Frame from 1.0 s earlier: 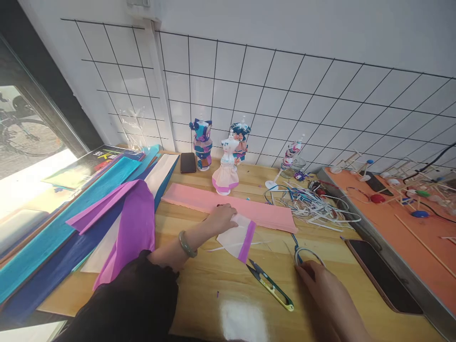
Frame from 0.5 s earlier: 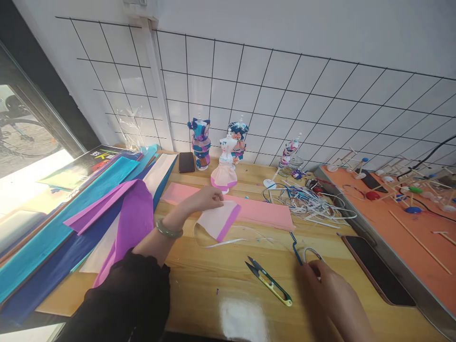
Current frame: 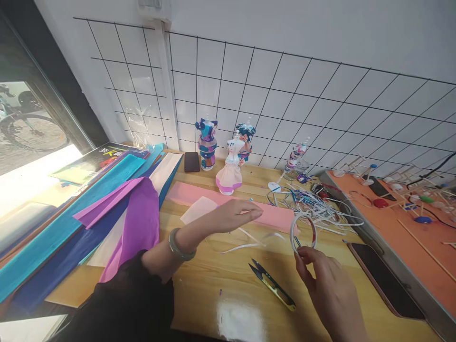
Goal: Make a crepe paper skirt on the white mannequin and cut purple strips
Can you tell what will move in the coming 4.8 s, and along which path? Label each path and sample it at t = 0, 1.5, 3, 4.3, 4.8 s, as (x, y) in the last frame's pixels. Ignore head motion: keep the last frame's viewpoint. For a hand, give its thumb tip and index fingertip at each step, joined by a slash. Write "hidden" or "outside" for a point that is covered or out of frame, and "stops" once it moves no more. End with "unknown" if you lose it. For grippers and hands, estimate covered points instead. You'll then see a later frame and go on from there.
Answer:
thin roll of double-sided tape: (304, 234) (277, 245) stops
yellow and black thread snips: (274, 285) (274, 285) (274, 285) (272, 280) (276, 255)
long white tape backing strip: (241, 246) (231, 265) stops
left hand: (260, 213)/(263, 215) (261, 242)/(258, 244) (260, 242)/(265, 242) (259, 236)/(263, 233) (262, 240)/(265, 236)
right hand: (297, 259)/(299, 255) (270, 256)/(269, 258) (266, 242)/(265, 247) (279, 284)/(270, 280) (276, 254)/(267, 252)

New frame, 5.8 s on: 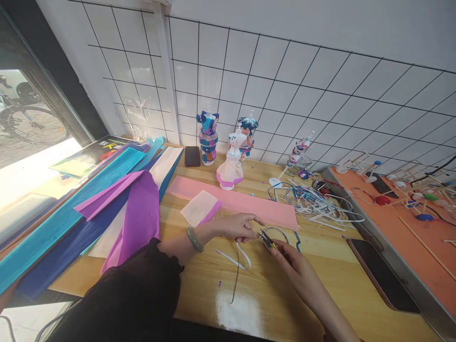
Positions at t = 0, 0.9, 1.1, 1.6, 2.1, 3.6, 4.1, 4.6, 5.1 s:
yellow and black thread snips: (272, 245) (272, 264) stops
white mannequin with crepe paper skirt: (233, 160) (233, 160) (233, 160) (233, 160) (231, 161) (268, 175) (270, 173) (270, 173) (278, 177)
left hand: (260, 239)/(265, 228) (253, 216)/(262, 212) (256, 219)/(264, 214) (248, 214)/(259, 215) (227, 173)/(223, 162) (268, 169)/(259, 167) (269, 167)/(273, 168) (271, 165)/(275, 165) (274, 172)/(278, 170)
right hand: (271, 250)/(265, 244) (274, 245)/(268, 238) (272, 218)/(269, 215) (261, 214)/(259, 217) (266, 206)/(263, 209) (295, 178)/(280, 181) (288, 179)/(275, 179) (279, 191)/(270, 181) (296, 182)/(291, 179)

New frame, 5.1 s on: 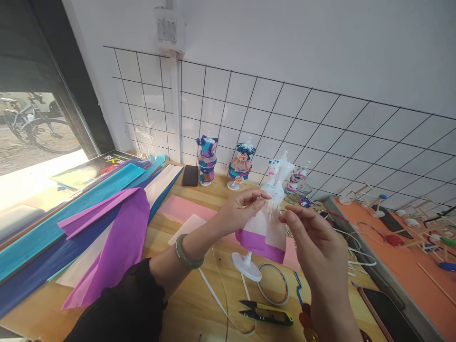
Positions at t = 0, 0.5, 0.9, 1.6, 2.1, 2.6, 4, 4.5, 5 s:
white mannequin with crepe paper skirt: (270, 209) (274, 210) (275, 211) (275, 210) (276, 207) (271, 204) (281, 208) (281, 210) (277, 211)
left hand: (266, 203)/(271, 201) (269, 206)/(275, 205) (271, 209)/(279, 207) (273, 211)/(282, 210) (274, 215)/(282, 210) (270, 213)/(280, 207) (273, 216)/(288, 195) (273, 215)/(288, 195) (272, 211)/(280, 186)
right hand: (289, 217)/(284, 213) (283, 218)/(278, 214) (282, 218)/(277, 217) (279, 220)/(276, 217) (279, 222)/(275, 217) (281, 224)/(278, 211) (283, 216)/(302, 194) (279, 215)/(301, 193) (278, 214)/(297, 192)

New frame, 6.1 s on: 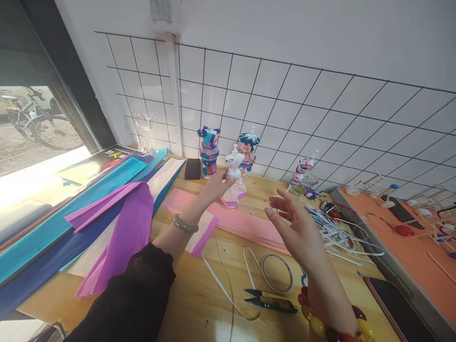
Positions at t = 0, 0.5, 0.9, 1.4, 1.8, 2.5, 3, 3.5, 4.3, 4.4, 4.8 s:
white mannequin with crepe paper skirt: (233, 179) (244, 179) (245, 179) (245, 180) (245, 180) (250, 182) (286, 216) (291, 230) (330, 205) (331, 205) (339, 204)
left hand: (237, 179)/(238, 172) (243, 179)/(242, 168) (242, 179)/(241, 163) (241, 176)/(243, 163) (255, 173)/(241, 163) (250, 172)/(252, 161) (287, 191)/(285, 179) (295, 194)/(272, 161) (256, 212)/(266, 210) (254, 211)/(264, 209) (249, 205)/(259, 203)
right hand: (268, 209)/(275, 190) (271, 208)/(274, 194) (268, 211)/(268, 200) (267, 212)/(266, 202) (264, 213)/(263, 203) (264, 215)/(261, 204) (276, 208)/(271, 196) (286, 207)/(270, 194) (321, 197)/(312, 193) (321, 197)/(314, 193) (329, 197)/(322, 195)

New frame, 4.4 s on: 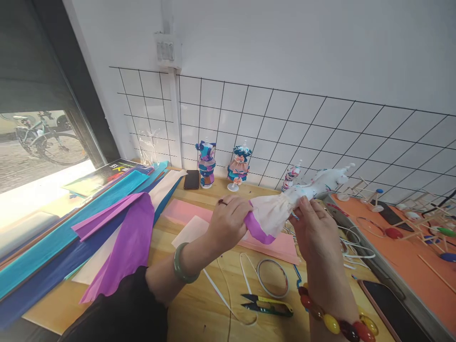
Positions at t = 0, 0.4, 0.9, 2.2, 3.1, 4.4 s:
white mannequin with crepe paper skirt: (291, 200) (295, 199) (301, 199) (249, 185) hidden (245, 189)
left hand: (245, 214)/(253, 212) (240, 209)/(249, 206) (246, 199)/(241, 188) (202, 173)/(201, 174) (205, 178)/(205, 175) (189, 164)/(199, 177)
right hand: (300, 199)/(295, 197) (305, 199)/(302, 198) (310, 198)/(307, 197) (245, 180)/(254, 181) unknown

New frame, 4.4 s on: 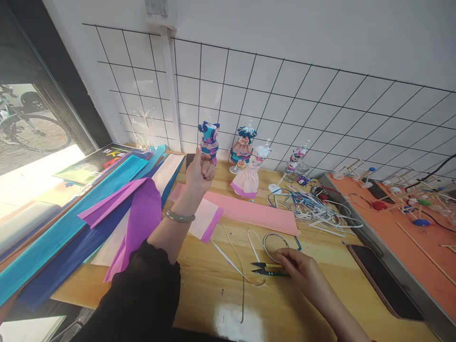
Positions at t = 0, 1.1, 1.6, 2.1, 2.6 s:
thin roll of double-sided tape: (276, 248) (316, 230) (312, 236) (295, 242) (295, 242)
yellow and black thread snips: (272, 270) (272, 270) (272, 270) (275, 270) (297, 292)
long white tape backing strip: (230, 263) (230, 263) (243, 266) (238, 274) (238, 278)
left hand: (199, 146)/(210, 159) (284, 224)/(287, 249) (275, 240)/(273, 246) (268, 243)/(262, 245) (267, 247)/(260, 247)
right hand: (279, 255)/(278, 264) (306, 246)/(306, 245) (303, 246)/(305, 246) (284, 287)/(271, 274) (291, 273)/(288, 288)

